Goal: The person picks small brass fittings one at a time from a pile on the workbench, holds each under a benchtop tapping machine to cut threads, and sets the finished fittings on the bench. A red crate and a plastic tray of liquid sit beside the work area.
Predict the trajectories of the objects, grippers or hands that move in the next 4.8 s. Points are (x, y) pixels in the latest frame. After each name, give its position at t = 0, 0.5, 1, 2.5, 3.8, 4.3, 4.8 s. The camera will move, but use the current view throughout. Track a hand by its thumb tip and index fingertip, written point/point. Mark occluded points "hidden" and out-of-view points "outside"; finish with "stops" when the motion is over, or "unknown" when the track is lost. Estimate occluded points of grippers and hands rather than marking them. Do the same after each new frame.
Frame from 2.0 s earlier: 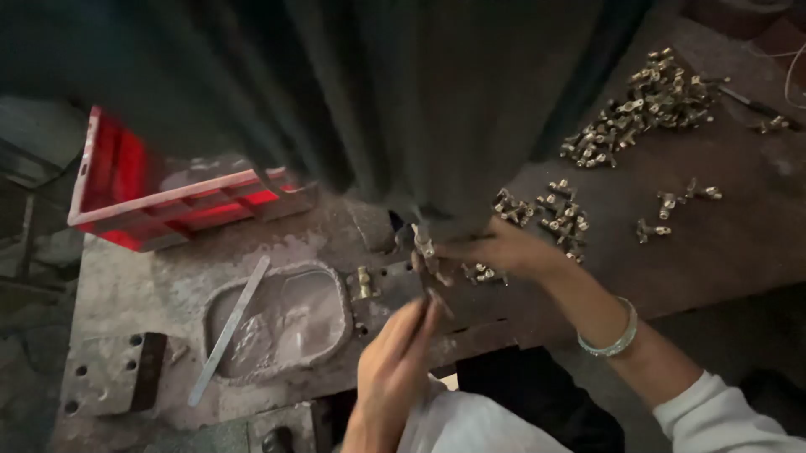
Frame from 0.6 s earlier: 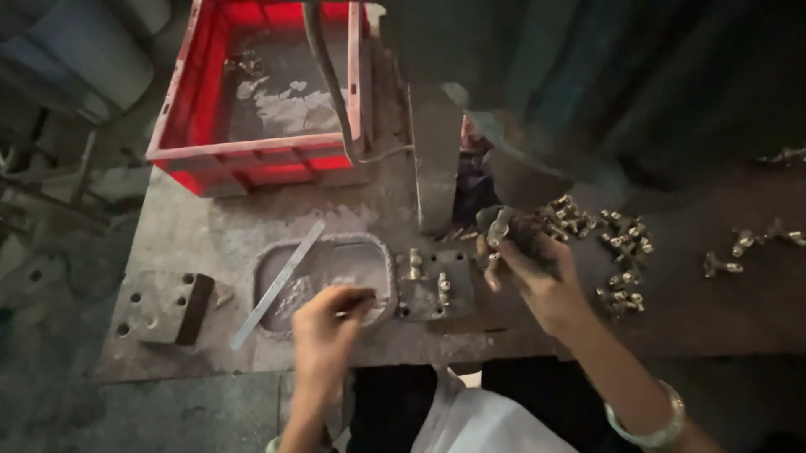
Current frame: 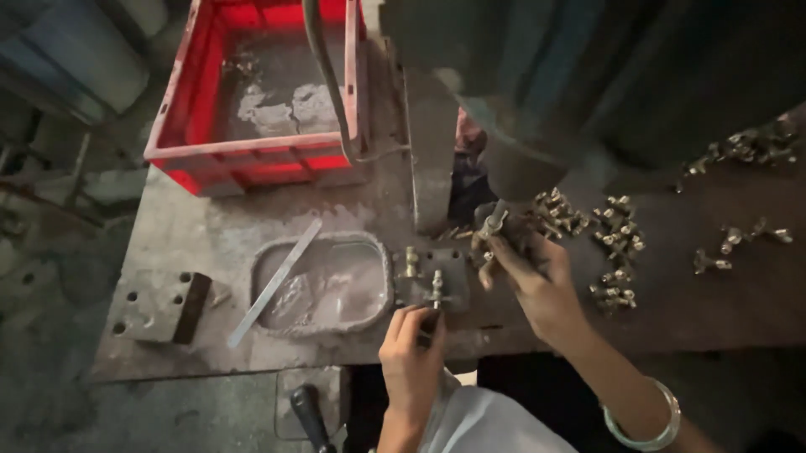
dark rag: (521, 237) (518, 232) (519, 234) (478, 284) (579, 323) (586, 336) (600, 337)
brass valve fitting: (437, 289) (437, 289) (437, 289) hidden (516, 331) (518, 345) (534, 333)
small brass plug: (436, 306) hidden hidden hidden (493, 337) (496, 352) (481, 347)
left hand: (439, 319)/(431, 307) (415, 265)/(412, 253) (439, 284)/(422, 254) (450, 312)/(444, 283) (492, 360)/(477, 324) (494, 370)/(476, 335) (464, 369)/(445, 339)
right hand: (492, 239)/(482, 227) (493, 239)/(483, 228) (500, 238)/(486, 228) (487, 299)/(488, 286) (538, 352)/(540, 326) (538, 364)/(554, 328) (546, 358)/(564, 322)

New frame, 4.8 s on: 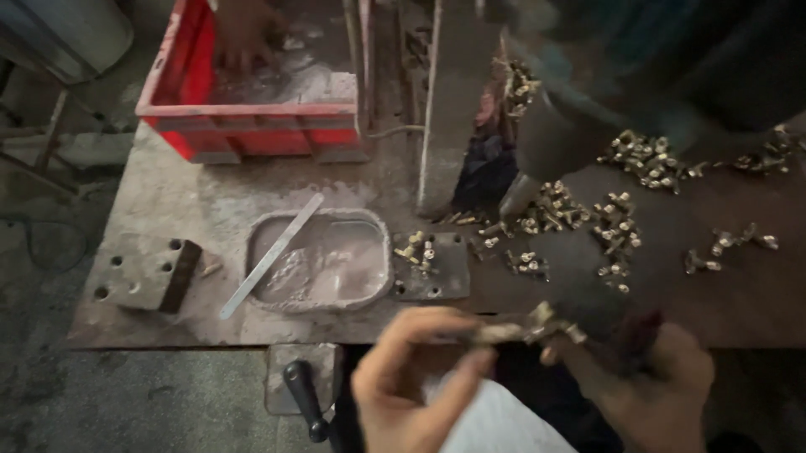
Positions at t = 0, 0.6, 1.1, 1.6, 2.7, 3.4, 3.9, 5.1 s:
dark rag: (613, 332) (634, 294) (693, 293) (713, 325) (716, 262) (712, 256) (714, 257) (720, 252)
brass valve fitting: (549, 325) (634, 270) (716, 273) (732, 307) (716, 242) (702, 239) (702, 238) (710, 234)
small heap of brass fittings: (596, 229) (596, 229) (596, 229) (596, 229) (596, 229) (632, 250) (617, 251) (632, 242)
left hand: (480, 356)/(463, 324) (141, 289)/(127, 286) (526, 305)/(523, 293) (521, 258)/(529, 234) (627, 180)/(640, 147) (662, 198)/(647, 184) (658, 193)/(662, 178) (660, 199)/(661, 175)
right hand: (556, 351)/(577, 316) (648, 273)/(629, 277) (726, 292)/(701, 275) (740, 318)/(725, 300) (699, 248)/(698, 249) (688, 244)/(682, 251) (691, 246)/(686, 253) (699, 244)/(693, 247)

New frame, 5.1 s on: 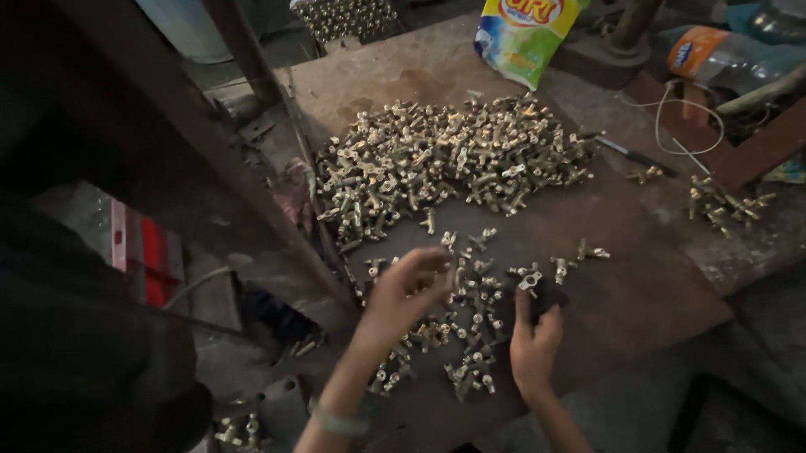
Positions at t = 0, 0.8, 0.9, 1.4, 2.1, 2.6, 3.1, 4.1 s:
dark rag: (545, 296) (542, 299) (542, 299) (545, 295) (554, 297) (527, 251) (480, 257) (494, 314)
brass valve fitting: (529, 282) (526, 284) (527, 284) (527, 281) (539, 281) (510, 243) (463, 252) (477, 299)
small heap of brass fittings: (453, 325) (453, 319) (453, 319) (453, 319) (447, 331) (424, 333) (407, 328) (411, 314)
left hand: (448, 285)/(445, 255) (445, 254)/(445, 234) (436, 251)/(439, 235) (446, 224)/(448, 202) (471, 311)/(459, 291) (458, 395)/(451, 369) (497, 392)/(507, 369) (363, 356)/(346, 346)
right hand: (523, 295)/(524, 294) (518, 297)/(524, 288) (518, 296)/(524, 290) (519, 295)/(525, 301) (528, 293)/(530, 293) (509, 250)/(513, 243) (468, 263)/(462, 254) (471, 313)/(480, 302)

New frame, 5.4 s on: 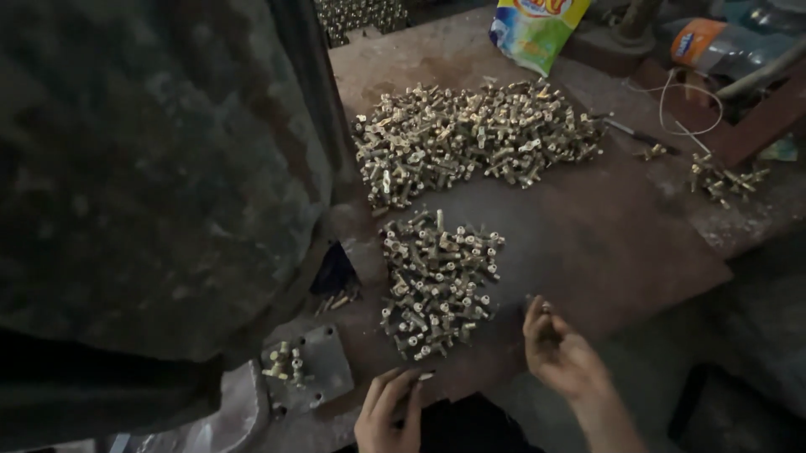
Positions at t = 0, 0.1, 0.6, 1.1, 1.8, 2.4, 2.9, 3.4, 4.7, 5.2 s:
dark rag: hidden hidden (553, 331) (492, 343) (420, 388) (333, 362) (344, 357) (330, 342) (351, 329) (342, 330)
brass valve fitting: (545, 307) (550, 309) (550, 304) (478, 333) (398, 377) (298, 367) (301, 367) (295, 349) (324, 324) (314, 325)
small brass plug: (426, 376) (427, 376) (390, 376) hidden hidden (258, 367) hidden hidden hidden hidden
left hand: (417, 382)/(415, 370) (414, 381)/(411, 366) (379, 398)/(373, 378) (222, 407)/(216, 390) (218, 378)/(212, 367) (254, 392)/(252, 370) (278, 392)/(264, 370) (434, 416)/(425, 395) (502, 427)/(481, 421) (499, 439)/(489, 441)
right hand: (550, 310)/(547, 298) (557, 313)/(554, 300) (559, 308)/(556, 301) (483, 342)/(473, 327) (407, 390)/(402, 392) (321, 392)/(323, 374) (334, 380)/(331, 366) (305, 363)/(305, 364) (330, 345)/(327, 347) (324, 348)/(317, 340)

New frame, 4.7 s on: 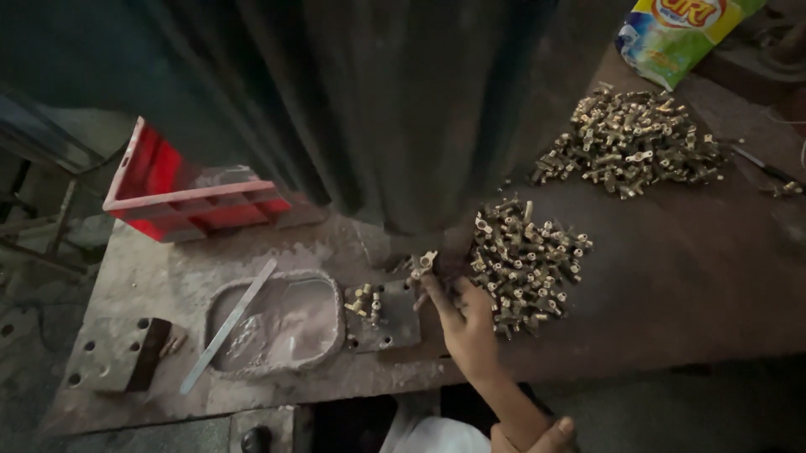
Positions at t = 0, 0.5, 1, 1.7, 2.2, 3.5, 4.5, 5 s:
dark rag: (447, 274) (440, 273) (447, 271) (437, 260) (444, 249) (443, 264) (439, 279) (440, 268)
brass valve fitting: (424, 264) (416, 263) (425, 255) (411, 253) (413, 264) (415, 259) (414, 267) (418, 256)
brass valve fitting: hidden hidden hidden hidden (458, 373) (393, 317) stops
left hand: (553, 417)/(528, 409) (554, 421)/(542, 422) (550, 420)/(532, 401) (527, 244)/(517, 236) (447, 365)/(454, 356) (441, 343)/(445, 325) (335, 334)/(336, 323) (391, 354)/(382, 345)
right hand: (428, 282)/(421, 285) (423, 283)/(414, 278) (427, 272)/(417, 269) (419, 272)/(412, 264) (430, 270)/(420, 268) (419, 283)/(412, 278) stops

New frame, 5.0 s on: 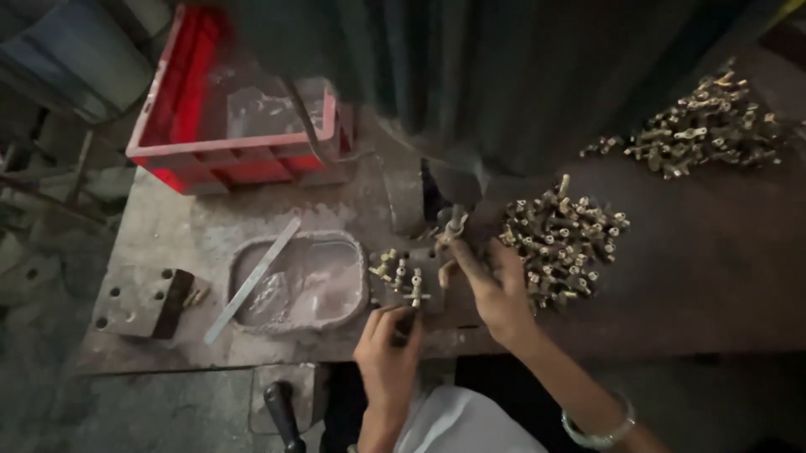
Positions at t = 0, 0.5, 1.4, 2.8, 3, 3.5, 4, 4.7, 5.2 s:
dark rag: (476, 242) (481, 238) (473, 247) (430, 286) (429, 284) (469, 247) (479, 243) (460, 243) (464, 237)
brass valve fitting: (453, 228) (457, 224) (449, 235) (282, 189) hidden hidden hidden hidden hidden
brass valve fitting: (417, 289) (417, 289) (417, 289) hidden hidden (445, 234) (449, 235) (435, 240) (440, 226)
left hand: (417, 325)/(408, 316) (426, 313)/(422, 277) (384, 300)/(378, 278) (287, 244)/(288, 223) (339, 287)/(337, 255) (448, 250)/(439, 222) (414, 258)/(404, 229) (480, 318)/(478, 284) (437, 296)/(421, 261)
right hand: (458, 249)/(446, 247) (457, 249)/(447, 244) (453, 250)/(442, 251) (453, 315)/(443, 309) (444, 309)/(443, 303) (451, 262)/(447, 255) (462, 245)/(454, 244) (439, 258)/(432, 261) (443, 249)/(437, 252)

